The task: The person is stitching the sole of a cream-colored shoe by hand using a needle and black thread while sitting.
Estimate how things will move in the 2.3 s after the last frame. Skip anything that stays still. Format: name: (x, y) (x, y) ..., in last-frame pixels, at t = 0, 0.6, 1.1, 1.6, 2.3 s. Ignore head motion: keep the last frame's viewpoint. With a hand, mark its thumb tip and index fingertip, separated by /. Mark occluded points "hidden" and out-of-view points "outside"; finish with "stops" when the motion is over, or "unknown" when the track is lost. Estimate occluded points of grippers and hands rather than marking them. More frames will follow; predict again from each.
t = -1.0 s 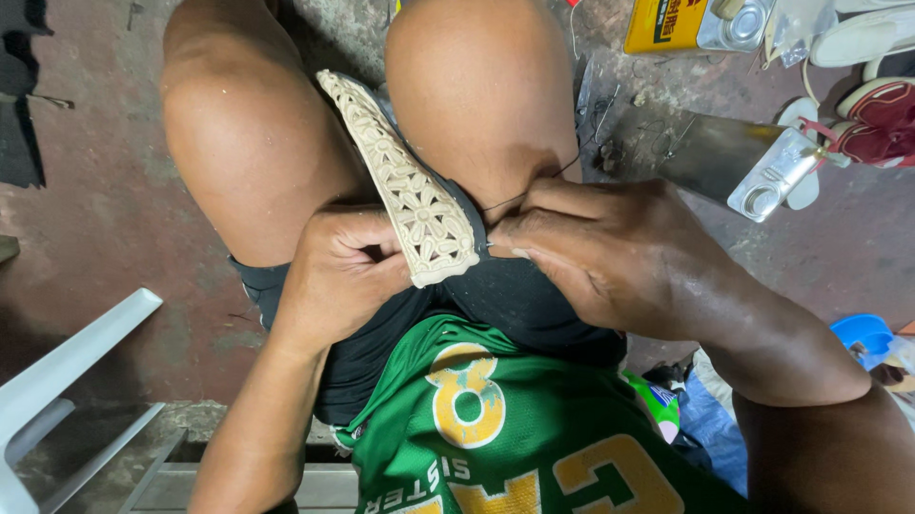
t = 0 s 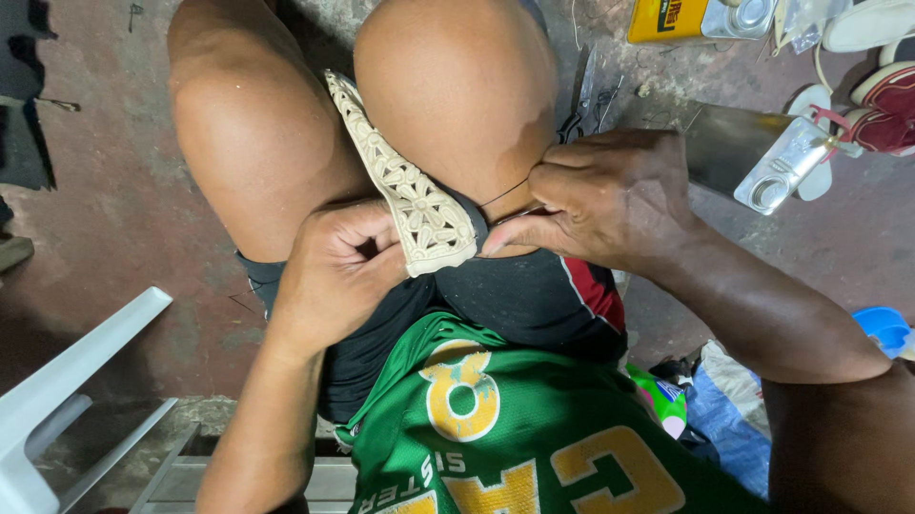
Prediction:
cream perforated shoe: (410, 190) (401, 188) (359, 179) stops
stitching needle awl: (512, 217) (486, 228) (498, 241) hidden hidden
black thread: (505, 193) (506, 175) (489, 184) (487, 180) (344, 245)
left hand: (428, 246)/(439, 231) (471, 231)/(369, 205) (446, 269)/(364, 228) (425, 253)/(410, 254) (272, 269)/(236, 198)
right hand: (496, 257)/(561, 211) (509, 238)/(571, 214) (517, 251)/(576, 230) (473, 303)/(495, 251) (431, 293)/(432, 287)

